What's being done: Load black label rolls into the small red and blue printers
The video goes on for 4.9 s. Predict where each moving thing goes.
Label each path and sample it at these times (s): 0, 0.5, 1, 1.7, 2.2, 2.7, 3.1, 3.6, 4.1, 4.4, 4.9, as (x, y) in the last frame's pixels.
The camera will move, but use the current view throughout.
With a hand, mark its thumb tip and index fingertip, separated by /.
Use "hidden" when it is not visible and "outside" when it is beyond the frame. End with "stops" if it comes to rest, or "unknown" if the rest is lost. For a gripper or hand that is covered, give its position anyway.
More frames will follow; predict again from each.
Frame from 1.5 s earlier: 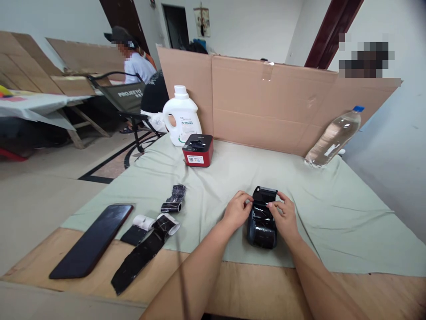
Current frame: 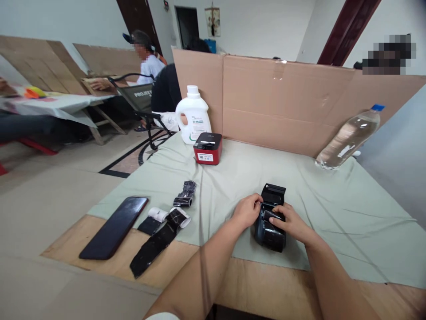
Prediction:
blue label printer: (269, 226) (267, 226) (268, 224) (270, 221) (270, 207) (273, 227) stops
black label roll: (272, 219) (271, 220) (204, 215) (196, 212) stops
black label roll: (176, 220) (176, 220) (176, 220) (170, 225) (243, 225) (269, 216) (267, 217) (270, 215) (280, 214) (273, 218) (273, 217)
right hand: (270, 218)/(271, 216) (271, 217)/(276, 213) (200, 209)/(208, 209) (168, 226)/(172, 213) (241, 240)/(237, 220) (270, 223)/(268, 209) (268, 226)/(267, 207) (274, 221)/(272, 216) (279, 219)/(280, 210) (275, 220)/(273, 211) (273, 215)/(269, 206)

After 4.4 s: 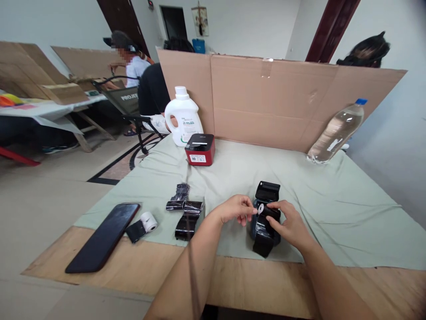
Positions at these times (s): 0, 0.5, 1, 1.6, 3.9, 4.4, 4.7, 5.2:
blue label printer: (265, 222) (264, 223) (265, 223) (264, 223) (317, 176) stops
red label printer: (200, 149) (200, 149) (200, 149) (200, 149) (200, 149) (199, 148) (203, 150) (258, 177)
left hand: (260, 213)/(253, 212) (263, 215)/(257, 205) (262, 206)/(257, 202) (257, 197)/(254, 195) (261, 205)/(258, 206) unknown
right hand: (269, 216)/(267, 208) (267, 212)/(263, 204) (281, 201)/(279, 197) (275, 202)/(275, 203) (306, 134)/(303, 136) (174, 149)/(196, 140) (185, 149)/(202, 141) (256, 177)/(266, 168)

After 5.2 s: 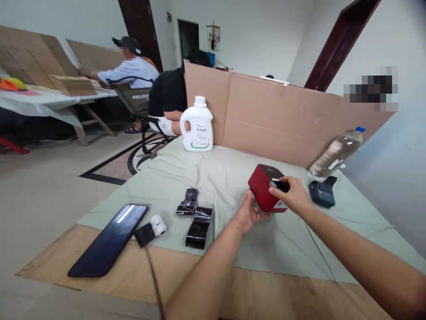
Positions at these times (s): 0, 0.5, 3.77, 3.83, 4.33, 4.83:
red label printer: (268, 188) (277, 206) hidden hidden (280, 209) (280, 207)
black marbled label roll: hidden hidden (275, 199) (276, 199) (275, 194) (191, 219)
left hand: (250, 189)/(256, 188) (271, 210)/(257, 191) unknown
right hand: (270, 189)/(278, 181) (295, 224)/(290, 215) (274, 203)/(273, 202) (274, 204)/(272, 202) (268, 199)/(265, 194) (183, 218)/(182, 210)

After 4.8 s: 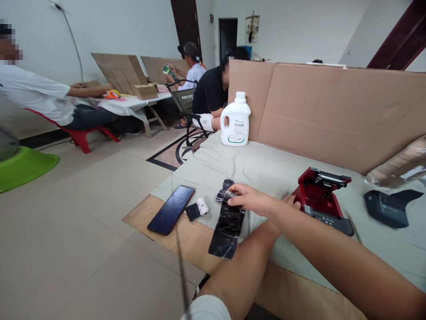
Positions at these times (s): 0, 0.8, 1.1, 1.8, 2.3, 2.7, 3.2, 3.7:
red label printer: (322, 213) (323, 210) (323, 206) (328, 212) (326, 212) (334, 213) stops
black label roll: (238, 212) (241, 213) (282, 226) (318, 202) (319, 210) (328, 217) (331, 224) hidden
black marbled label roll: (231, 206) (218, 219) stops
right hand: (226, 203)/(225, 197) (243, 210)/(241, 203) (282, 235)/(276, 220) (322, 207)/(313, 196) (316, 205)/(310, 202) (334, 208)/(325, 205) (349, 196)/(337, 194) (347, 220)/(335, 209)

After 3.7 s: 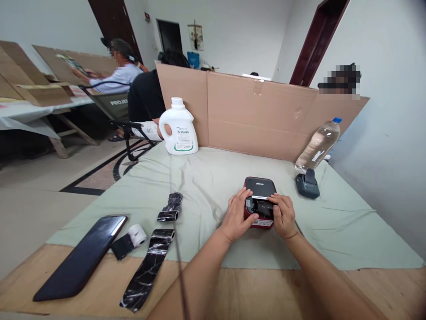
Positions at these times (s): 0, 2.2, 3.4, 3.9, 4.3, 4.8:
blue label printer: (307, 185) (307, 185) (253, 203) (256, 210) (257, 213) (254, 215)
red label printer: (260, 202) (188, 161) stops
left hand: (258, 215)/(251, 190) (219, 196)/(225, 198) (236, 194)/(237, 186) (253, 213)/(244, 190) (249, 205)/(245, 192) (249, 205)/(248, 198)
right hand: (275, 206)/(267, 199) (198, 154)/(198, 162) (244, 220)/(262, 199) (259, 216)/(269, 198) (260, 215)/(267, 197) (259, 220)/(268, 198)

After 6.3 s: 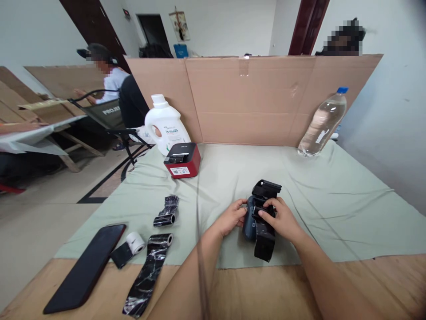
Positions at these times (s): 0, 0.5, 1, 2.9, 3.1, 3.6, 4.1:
blue label printer: (260, 219) (260, 222) (260, 222) (259, 215) (260, 215) (260, 220) (261, 207)
black label roll: (265, 217) (269, 221) (266, 217) (165, 270) (162, 274) (165, 267) (165, 267)
white roll with black tail: (132, 245) (132, 245) (132, 245) (132, 245) (132, 245) (129, 250) (233, 228)
left hand: (251, 210)/(252, 204) (252, 213)/(253, 210) (251, 214)/(252, 207) (248, 215)/(250, 214) (248, 215)/(251, 217) (248, 216)/(251, 217) (247, 213)/(250, 210)
right hand: (261, 211)/(262, 208) (261, 217)/(261, 212) (262, 215)/(262, 210) (165, 260)/(168, 249) (165, 258)/(168, 240) (112, 273)/(121, 263) (234, 236)/(240, 236)

